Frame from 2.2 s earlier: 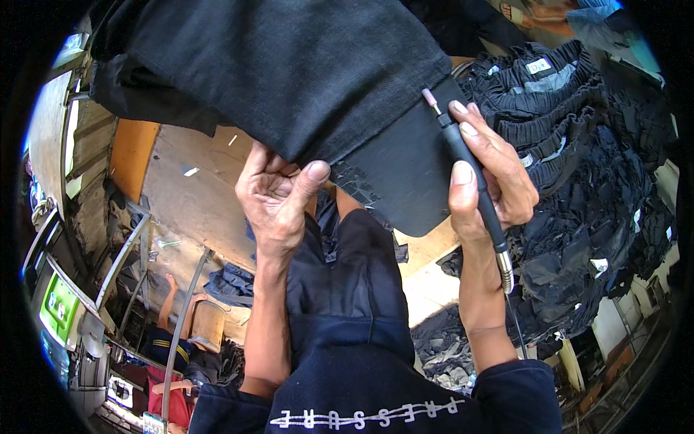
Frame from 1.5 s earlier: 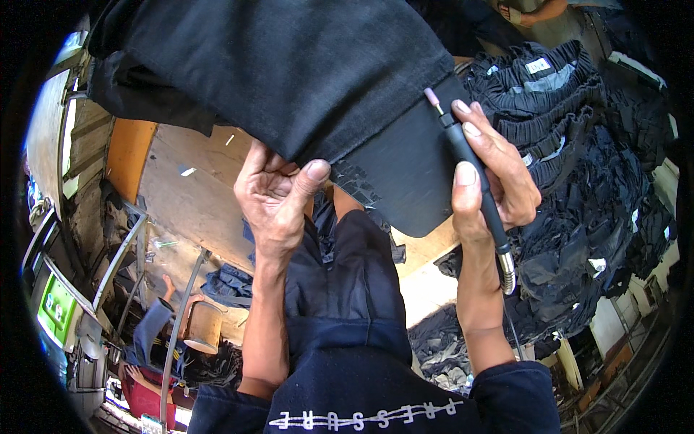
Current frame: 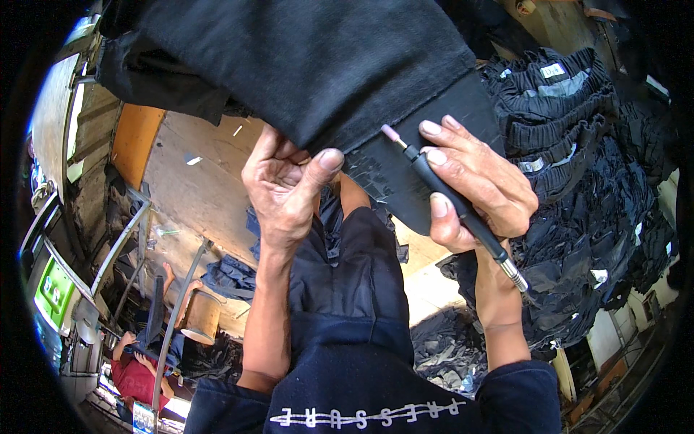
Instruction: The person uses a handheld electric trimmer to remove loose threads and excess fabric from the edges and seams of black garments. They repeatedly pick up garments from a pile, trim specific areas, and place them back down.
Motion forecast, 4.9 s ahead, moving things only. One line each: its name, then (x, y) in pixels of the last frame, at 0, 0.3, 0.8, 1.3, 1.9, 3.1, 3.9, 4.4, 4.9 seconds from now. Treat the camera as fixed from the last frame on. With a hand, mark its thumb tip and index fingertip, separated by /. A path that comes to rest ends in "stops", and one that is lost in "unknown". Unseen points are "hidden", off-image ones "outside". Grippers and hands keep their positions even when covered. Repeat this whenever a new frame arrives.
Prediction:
black rotary trimmer with pink tip: (451, 200) (469, 191) (530, 170) (486, 141) (505, 244) (539, 297) (458, 346) (406, 348) (528, 253)
black pants: (304, 60) (310, 54) outside outside (359, 53) (484, 274) (38, 180) (115, 73) (113, 64)
left hand: (336, 155)/(300, 102) (335, 153)/(300, 101) (337, 159)/(310, 112) unknown
right hand: (447, 187)/(435, 146) (461, 178)/(459, 134) (535, 105)/(525, 82) (498, 116)/(496, 107) (528, 235)/(532, 224) (554, 280)/(558, 276) (475, 299)/(487, 298) (404, 310)/(418, 311) (544, 209)/(557, 230)

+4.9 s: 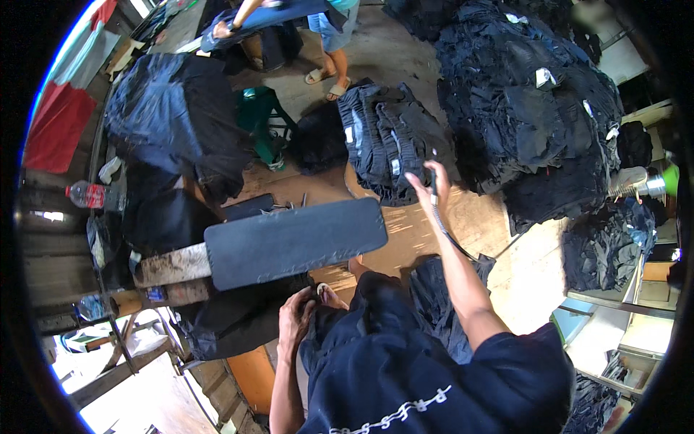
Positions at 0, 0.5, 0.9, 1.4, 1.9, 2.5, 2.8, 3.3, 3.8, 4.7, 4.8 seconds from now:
black rotary trimmer with pink tip: (435, 187) (448, 161) (437, 236) (287, 282) (285, 309) (354, 220) (328, 212) (315, 213) (271, 248) stops
black pants with white logo: (410, 141) (415, 139) (427, 184) (336, 236) (323, 246) (301, 246) (288, 237) (277, 238) (264, 230) stops
left hand: (312, 302)/(309, 289) (385, 165)/(366, 128) (385, 187)/(395, 175) (276, 227)/(279, 215) (260, 251)/(265, 241) (259, 264)/(243, 254) (231, 251)/(220, 248) (262, 254)/(244, 244) (257, 256)/(232, 242) stops
right hand: (410, 173)/(428, 163) (430, 157)/(441, 146) (425, 235)/(431, 221) (279, 283)/(272, 275) (274, 316)/(272, 306) (338, 243)/(341, 212) (312, 218)/(314, 204) (300, 211)/(297, 199) (266, 250)/(255, 243) stops

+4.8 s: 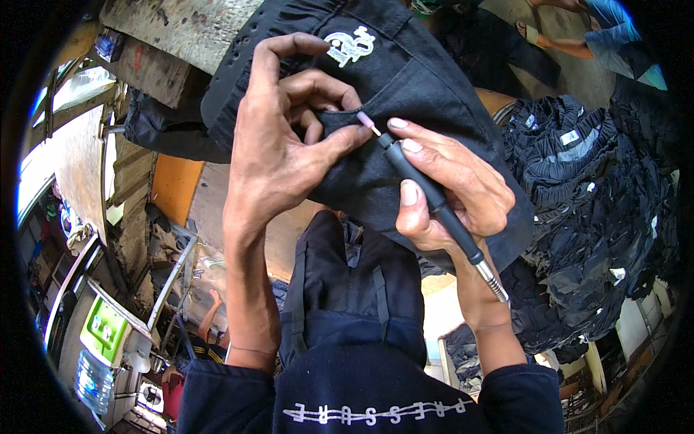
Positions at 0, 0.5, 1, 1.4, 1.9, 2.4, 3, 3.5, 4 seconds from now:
black rotary trimmer with pink tip: (432, 195) (437, 192) (443, 186) (449, 184) (457, 176) (462, 173) (466, 169) (463, 173) (515, 199)
black pants with white logo: (412, 103) (416, 102) (415, 100) (413, 110) (401, 127) (404, 125) (400, 126) (398, 130) (423, 151)
left hand: (358, 132)/(320, 48) (364, 134)/(316, 44) (363, 134)/(313, 46) (360, 131)/(318, 50) (360, 133)/(321, 54) (361, 135)/(331, 51) (357, 134)/(345, 55) (365, 140)/(343, 53) (345, 137)/(249, 70)
right hand: (414, 174)/(410, 140) (418, 171)/(417, 136) (423, 166)/(428, 132) (432, 160)/(436, 126) (436, 154)/(445, 117) (441, 152)/(452, 115) (443, 148)/(455, 112) (444, 152)/(452, 117) (484, 164)/(513, 151)

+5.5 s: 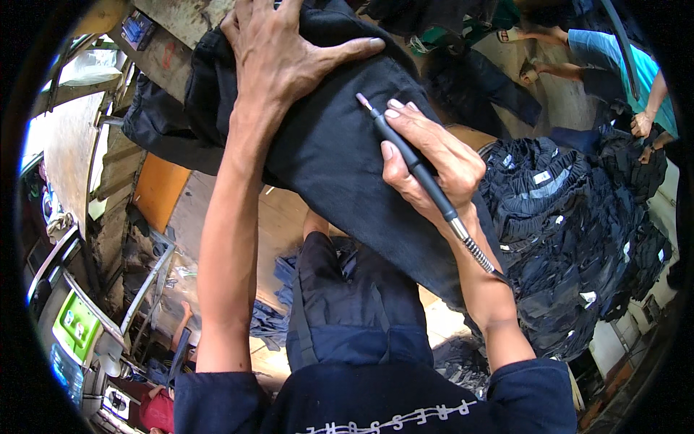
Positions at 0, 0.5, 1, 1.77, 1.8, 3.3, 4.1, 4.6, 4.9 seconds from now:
black rotary trimmer with pink tip: (418, 171) (422, 173) (437, 189) (446, 186) (456, 183) (477, 128) (449, 287) stops
black pants with white logo: hidden (342, 151) (347, 154) (351, 157) (351, 158) (353, 135) (372, 182) (375, 187) (374, 188)
right hand: (393, 141)/(394, 114) (403, 151)/(404, 124) (415, 163)/(416, 136) (430, 159)/(440, 131) (437, 158)/(447, 131) (451, 80)/(454, 71) (436, 273)/(437, 259) (433, 274)/(432, 261) (436, 271)/(438, 258)

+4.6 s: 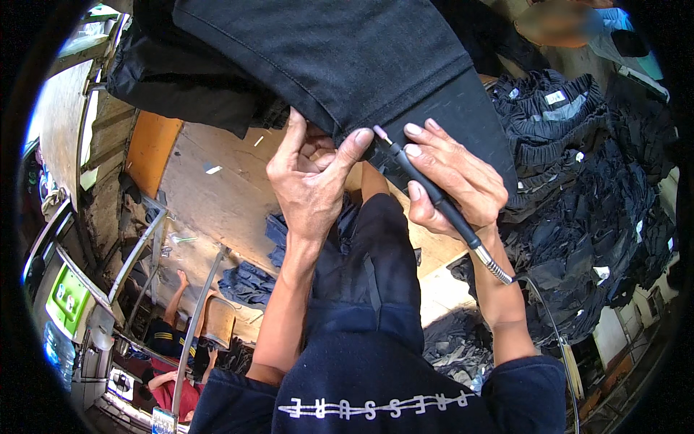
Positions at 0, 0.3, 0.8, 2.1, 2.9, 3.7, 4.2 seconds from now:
black rotary trimmer with pink tip: (436, 195) (442, 191) (451, 187) (444, 186) (472, 175) (470, 173) (476, 171)
left hand: (365, 131)/(331, 100) (363, 129)/(319, 89) (364, 134)/(321, 95) (358, 134)/(304, 98) (347, 140)/(325, 136) (339, 142)/(316, 140) (339, 142)/(315, 140)
right hand: (416, 176)/(412, 148) (421, 171)/(420, 144) (438, 165)/(437, 131) (426, 170)/(423, 140) (456, 154)/(459, 123) (456, 156)/(454, 122) (463, 153)/(462, 118)

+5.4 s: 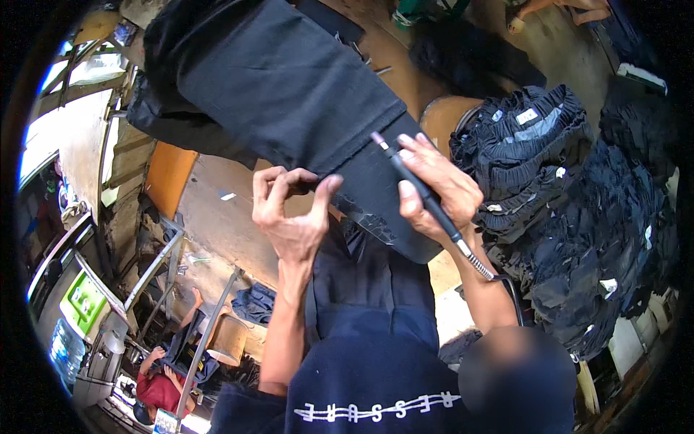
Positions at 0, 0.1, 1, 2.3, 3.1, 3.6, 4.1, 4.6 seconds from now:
black rotary trimmer with pink tip: (425, 197) (432, 192) (452, 149) (419, 189) (436, 180) (425, 183) (412, 190) (407, 194)
black pants with white logo: (276, 81) (279, 80) (267, 65) (296, 100) (297, 102) (303, 105) (312, 107) (313, 108)
left hand: (324, 179)/(308, 174) (332, 176)/(311, 179) (311, 162)/(292, 177) (314, 171)/(288, 169) stops
right hand: (406, 179)/(406, 154) (415, 172)/(416, 145) (411, 110)/(430, 94) (409, 173)/(404, 145) (420, 161)/(423, 134) (412, 168)/(411, 138) (402, 178)/(396, 149) (396, 182)/(388, 156)

